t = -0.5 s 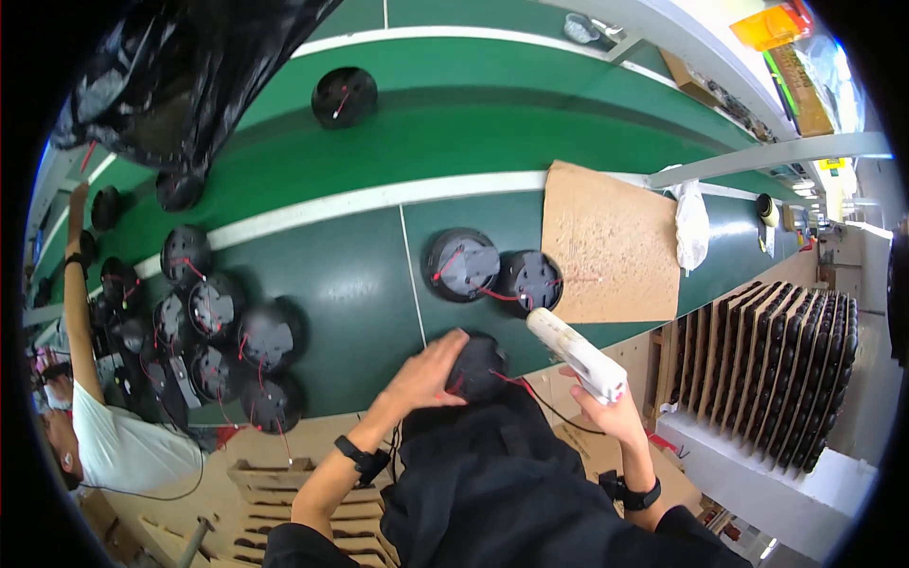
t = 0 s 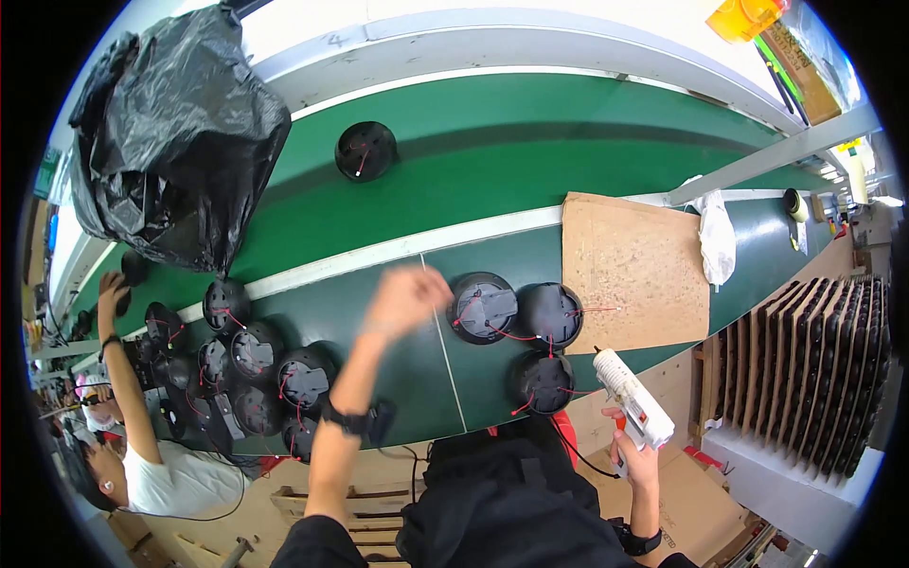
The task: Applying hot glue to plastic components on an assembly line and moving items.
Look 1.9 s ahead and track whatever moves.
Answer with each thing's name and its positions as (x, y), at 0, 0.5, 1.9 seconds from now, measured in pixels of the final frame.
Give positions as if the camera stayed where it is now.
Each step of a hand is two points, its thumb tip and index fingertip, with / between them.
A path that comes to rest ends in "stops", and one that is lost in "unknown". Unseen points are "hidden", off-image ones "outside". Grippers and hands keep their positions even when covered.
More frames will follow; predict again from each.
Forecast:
white hot glue gun: (635, 399) (612, 401) (510, 429)
round black plastic housing with red wire: (365, 151) (363, 153) (430, 387)
left hand: (442, 301)/(439, 292) (368, 188)/(352, 165) (414, 405)/(412, 396)
right hand: (614, 436)/(616, 409) (599, 435)/(597, 418) (525, 454)/(515, 426)

